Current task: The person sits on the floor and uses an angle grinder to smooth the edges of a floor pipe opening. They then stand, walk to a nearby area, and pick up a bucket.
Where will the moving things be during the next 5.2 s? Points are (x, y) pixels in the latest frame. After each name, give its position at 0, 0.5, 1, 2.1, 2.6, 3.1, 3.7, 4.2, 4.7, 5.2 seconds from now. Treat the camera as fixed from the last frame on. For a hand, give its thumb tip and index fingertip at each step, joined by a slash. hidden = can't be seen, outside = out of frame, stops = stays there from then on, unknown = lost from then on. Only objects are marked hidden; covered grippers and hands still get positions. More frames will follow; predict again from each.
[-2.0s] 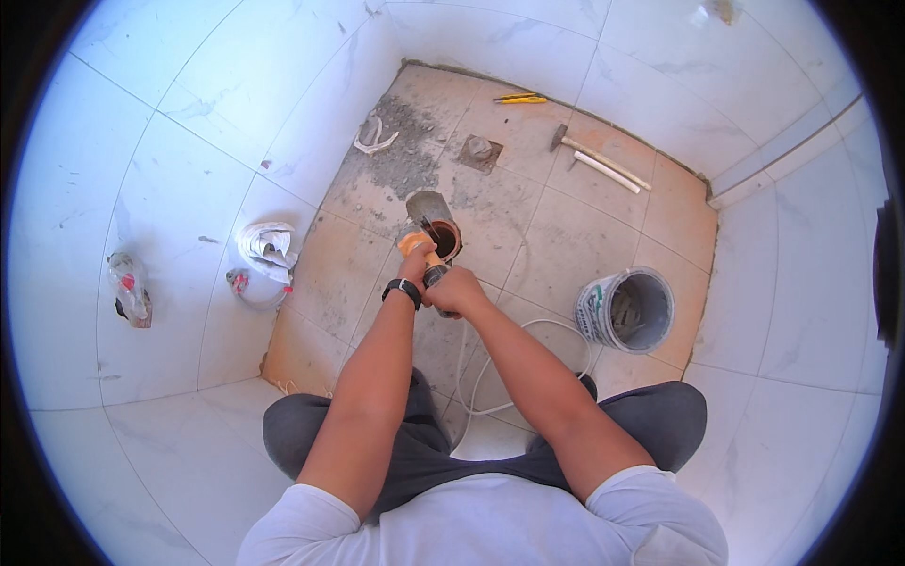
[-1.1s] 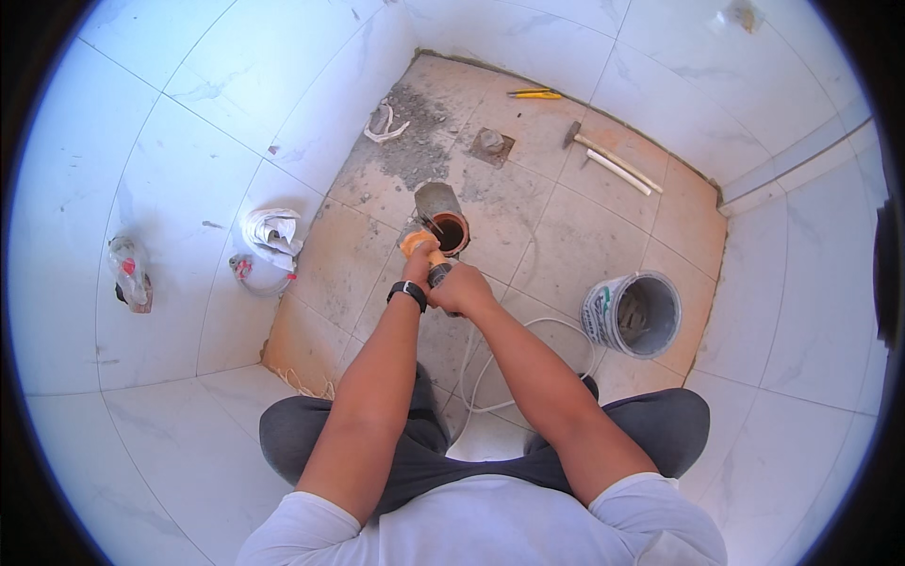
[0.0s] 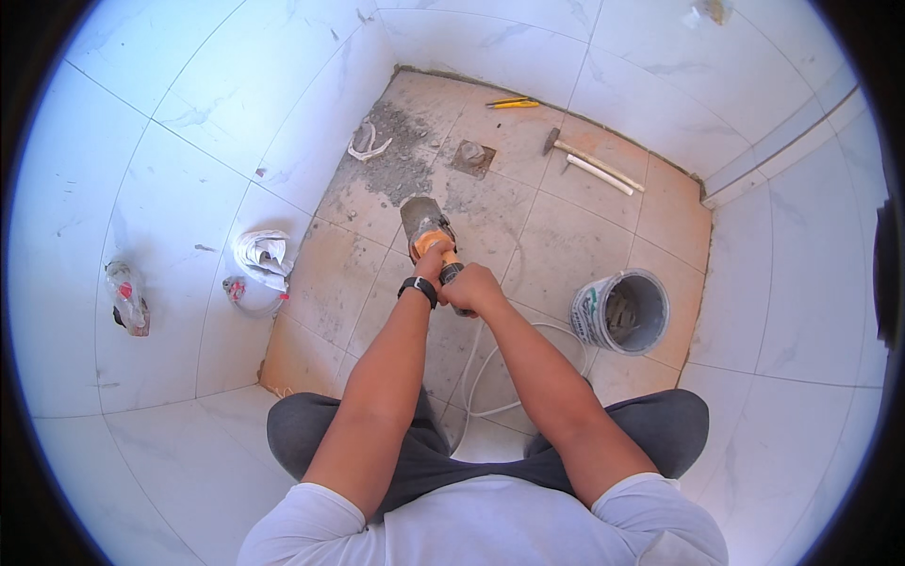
orange and black angle grinder: (437, 245) (427, 245) (429, 242) (430, 242) (430, 243) (432, 242) (431, 242) (429, 242) (429, 243) (430, 223)
left hand: (451, 242)/(451, 246) (441, 242)/(443, 250) (445, 245)/(443, 251) (444, 246)/(442, 253) (443, 247)/(441, 253) (444, 246)/(443, 253) (445, 246)/(444, 253) (444, 245)/(443, 252) (444, 246)/(443, 254) (444, 224)/(444, 227)
right hand: (444, 300)/(462, 295) (432, 300)/(448, 293) (431, 296)/(446, 290) (430, 297)/(449, 298) (429, 296)/(447, 296) (431, 294)/(449, 296) (432, 296)/(449, 294) (429, 296)/(445, 293) (431, 295)/(445, 291) (426, 283)/(445, 274)

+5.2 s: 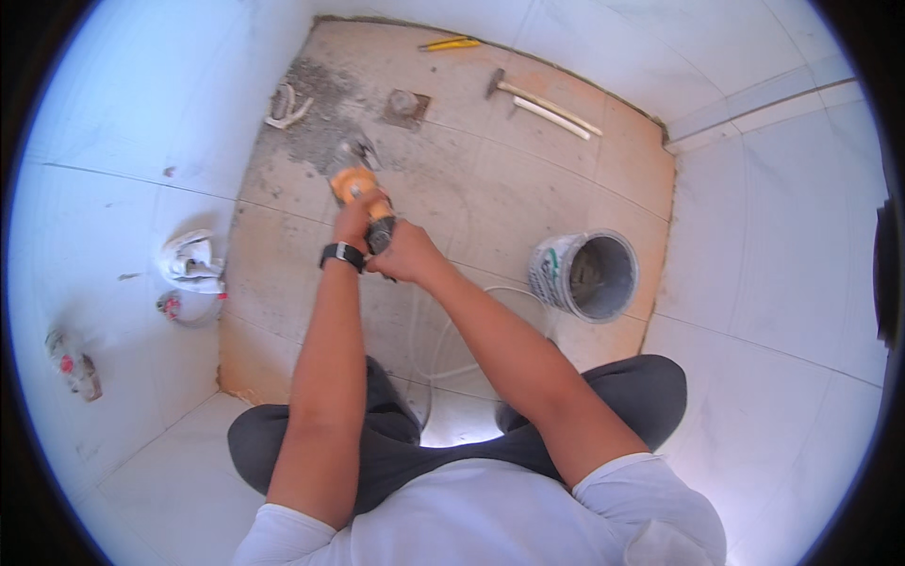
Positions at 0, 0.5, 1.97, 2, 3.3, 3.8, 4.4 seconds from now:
orange and black angle grinder: (361, 192) (326, 165) (318, 218) (317, 219) (333, 241) stops
white paint bucket with green label: (584, 276) (587, 275) (640, 209) stops
left hand: (377, 189)/(378, 192) (340, 152)/(339, 158) (332, 207)/(332, 218) (331, 208)/(330, 219) (335, 225)/(349, 239) stops
right hand: (364, 265)/(385, 248) (627, 260)/(626, 243) (305, 271)/(324, 260) (304, 273)/(324, 264) (324, 294)/(349, 288) stops

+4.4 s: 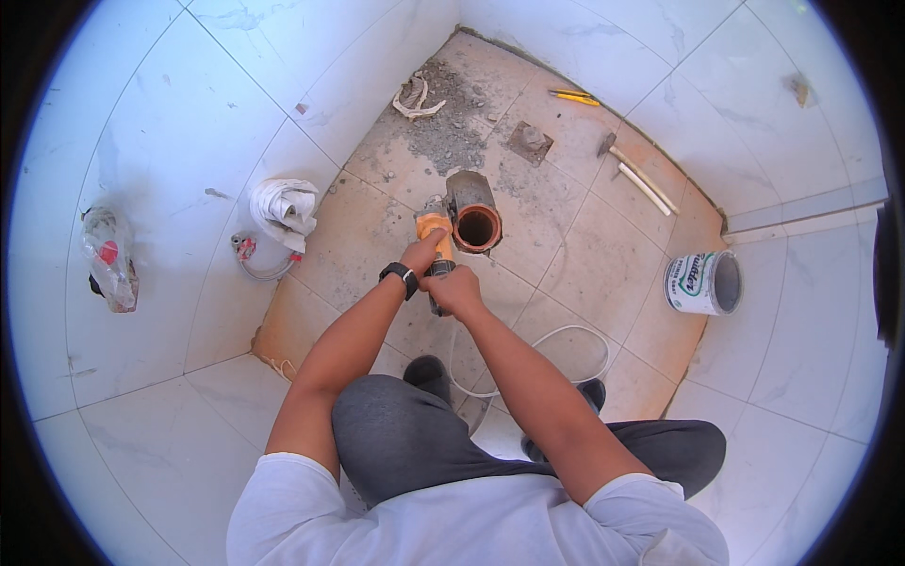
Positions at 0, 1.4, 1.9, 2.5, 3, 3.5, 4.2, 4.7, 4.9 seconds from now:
orange and black angle grinder: (437, 241) (437, 238) (438, 235) (438, 236) (439, 236) (435, 232) (474, 225) stops
left hand: (441, 226)/(444, 239) (443, 225)/(448, 242) (442, 223)/(446, 237) (442, 225)/(448, 238) (443, 223)/(447, 236) (438, 218)/(441, 231) (483, 219)/(481, 233) stops
right hand: (421, 285)/(444, 287) (424, 284)/(442, 288) (422, 280)/(439, 286) (422, 282)/(443, 285) (421, 279)/(441, 286) (419, 275)/(438, 280) (463, 279)/(479, 280) (468, 278)/(483, 280) (471, 278)/(488, 283)

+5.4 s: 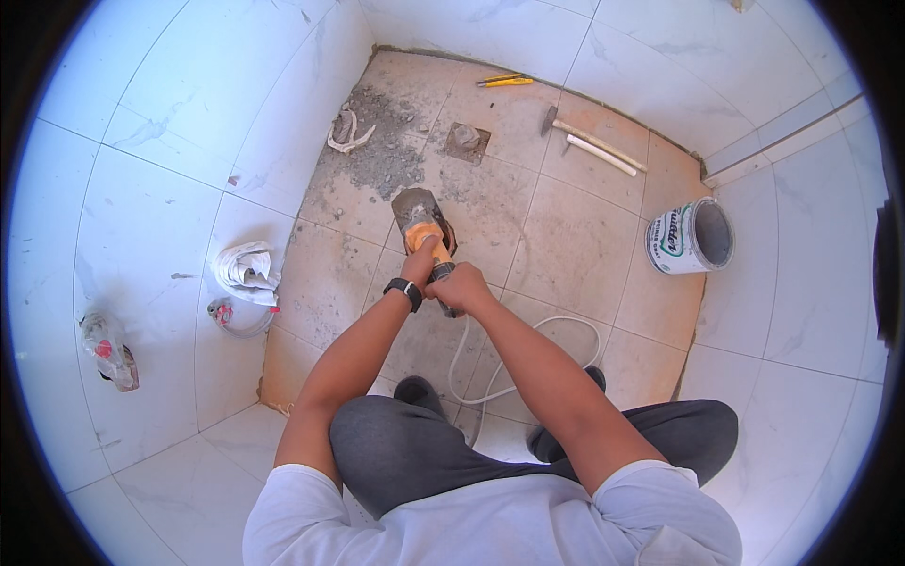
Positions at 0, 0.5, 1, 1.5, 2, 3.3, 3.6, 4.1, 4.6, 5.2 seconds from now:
orange and black angle grinder: (427, 239) (427, 238) (427, 236) (395, 258) (402, 261) (382, 268) (372, 293) (510, 220) (611, 206) (618, 209)
left hand: (433, 233)/(439, 241) (433, 233)/(440, 242) (434, 230)/(440, 238) (395, 247)/(408, 257) (404, 248)/(412, 258) (390, 250)/(397, 256) (379, 286)/(390, 290) (421, 269)/(430, 277) (406, 331)/(414, 344) (393, 340)/(395, 355)
right hand: (429, 295)/(449, 294) (428, 293)/(446, 291) (425, 290)/(446, 289) (402, 312)/(422, 294) (404, 313)/(426, 305) (415, 341)/(416, 296) (380, 343)/(385, 337) (502, 274)/(518, 272) (598, 247)/(609, 252) (617, 252)/(634, 247)

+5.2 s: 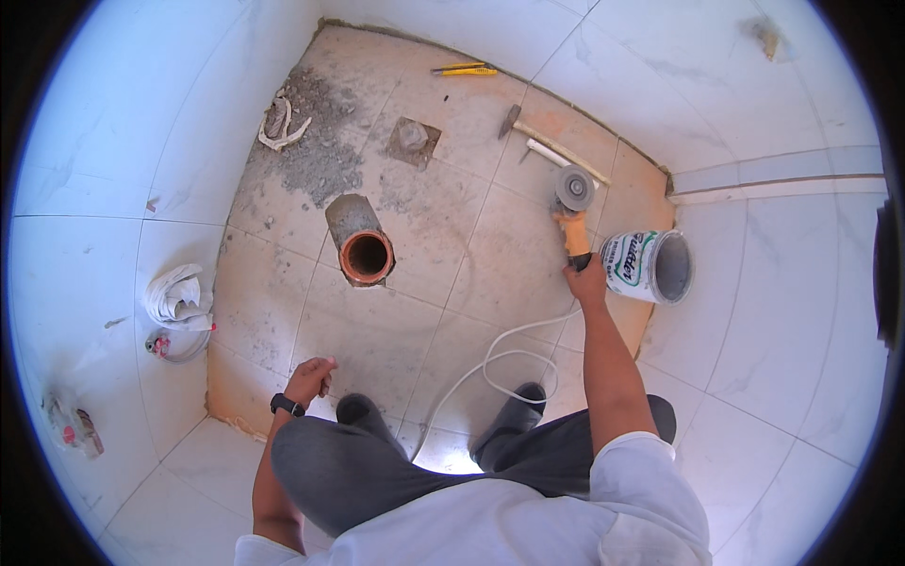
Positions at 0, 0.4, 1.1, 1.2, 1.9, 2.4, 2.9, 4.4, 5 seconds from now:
left hand: (332, 359)/(335, 372) (308, 375)/(295, 357) outside unknown
right hand: (567, 267)/(586, 263) (550, 309)/(571, 297) (819, 411)/(798, 368) (757, 392)/(741, 318) outside outside unknown

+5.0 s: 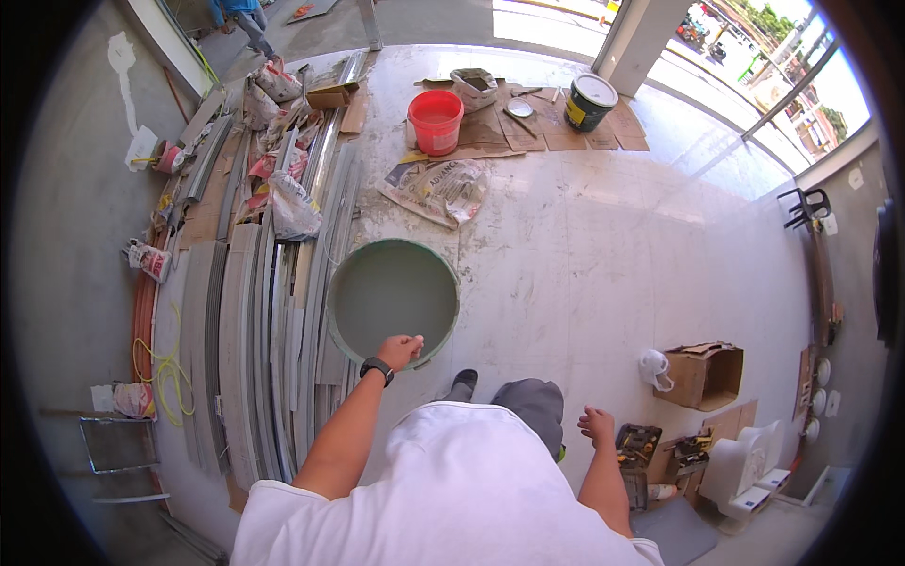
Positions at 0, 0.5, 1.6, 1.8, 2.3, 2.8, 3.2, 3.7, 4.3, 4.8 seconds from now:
left hand: (419, 340)/(416, 349) (448, 363)/(443, 368) (322, 139)/(321, 147) (323, 116)/(322, 122) (329, 57)/(332, 59) (364, 23)/(364, 26) outside outside (389, 8)/(393, 13) (383, 26)/(387, 28)
right hand: (587, 407)/(584, 412) (604, 258)/(608, 265) (442, 72)/(448, 77) (421, 50)/(426, 54) (430, 30)/(433, 34) (455, 16)/(457, 20) outside outside outside (353, 2)/(353, 5)

